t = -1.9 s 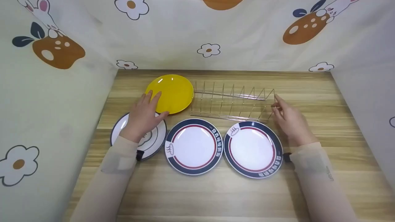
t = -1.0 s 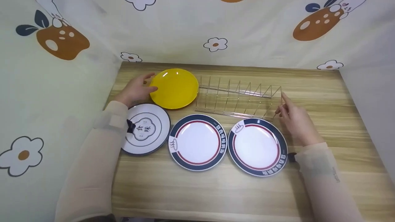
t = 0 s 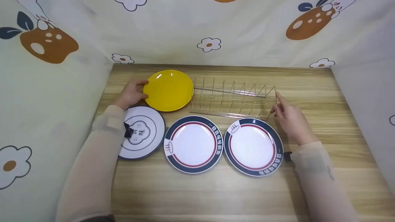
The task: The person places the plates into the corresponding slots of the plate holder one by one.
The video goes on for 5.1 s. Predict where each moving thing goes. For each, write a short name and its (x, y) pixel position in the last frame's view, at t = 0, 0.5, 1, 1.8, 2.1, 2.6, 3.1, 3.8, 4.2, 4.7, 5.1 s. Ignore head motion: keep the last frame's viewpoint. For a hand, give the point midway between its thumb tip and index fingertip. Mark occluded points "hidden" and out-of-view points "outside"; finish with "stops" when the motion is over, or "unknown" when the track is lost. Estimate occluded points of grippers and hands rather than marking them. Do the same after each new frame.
yellow plate: (169, 91) (169, 89) (169, 89) (168, 86) (163, 79) (162, 73) (166, 73) (178, 75) (182, 76) (188, 75) (193, 80)
left hand: (146, 90) (145, 87) (145, 86) (143, 80) (138, 74) (137, 65) (141, 62) (156, 59) (161, 59) (172, 56) (183, 61)

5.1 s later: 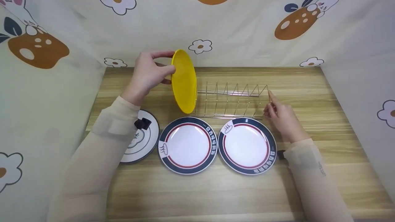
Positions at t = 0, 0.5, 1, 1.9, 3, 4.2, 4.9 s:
yellow plate: (184, 81) (188, 89) stops
left hand: (173, 63) (182, 72) (181, 70) (182, 70) (166, 84) (113, 113) (111, 123)

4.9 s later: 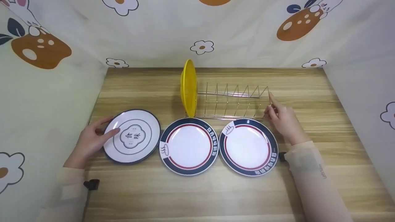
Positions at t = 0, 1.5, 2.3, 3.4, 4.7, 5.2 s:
white plate with flower emblem: (132, 136) (133, 137) (132, 132) (136, 112) (178, 82) (185, 77)
left hand: (113, 123) (105, 132) (102, 127) (100, 102) (151, 62) (164, 55)

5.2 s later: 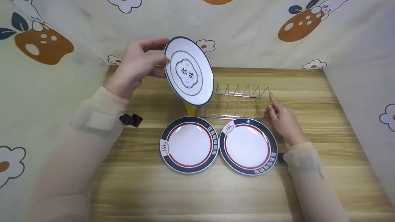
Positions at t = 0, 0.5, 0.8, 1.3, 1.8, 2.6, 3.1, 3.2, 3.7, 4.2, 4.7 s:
white plate with flower emblem: (188, 72) (191, 70) (194, 73) (196, 75) (194, 71) (198, 81) (202, 86) stops
left hand: (166, 53) (174, 50) (180, 51) (183, 52) (184, 46) (193, 59) (202, 67) (203, 69) (203, 73) (203, 72) (202, 62)

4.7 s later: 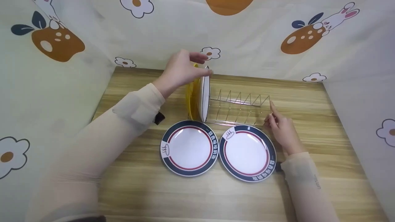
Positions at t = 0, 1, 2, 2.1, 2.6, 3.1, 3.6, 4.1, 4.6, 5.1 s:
left hand: (208, 67) (182, 75) (175, 110) (173, 112) (171, 120) (171, 127) (170, 134) (167, 134) (169, 132) (170, 134)

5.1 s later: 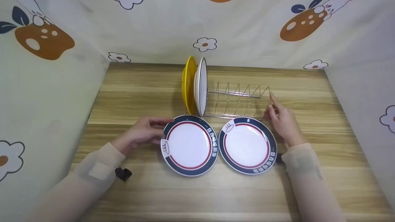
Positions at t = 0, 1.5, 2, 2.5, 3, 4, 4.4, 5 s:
white plate with navy and red rim: (189, 146) (194, 139) (200, 116) (202, 96) (203, 81) (206, 75) (206, 72) (209, 76)
left hand: (168, 130) (169, 123) (176, 98) (182, 75) (187, 59) (202, 46) (203, 42) (208, 47)

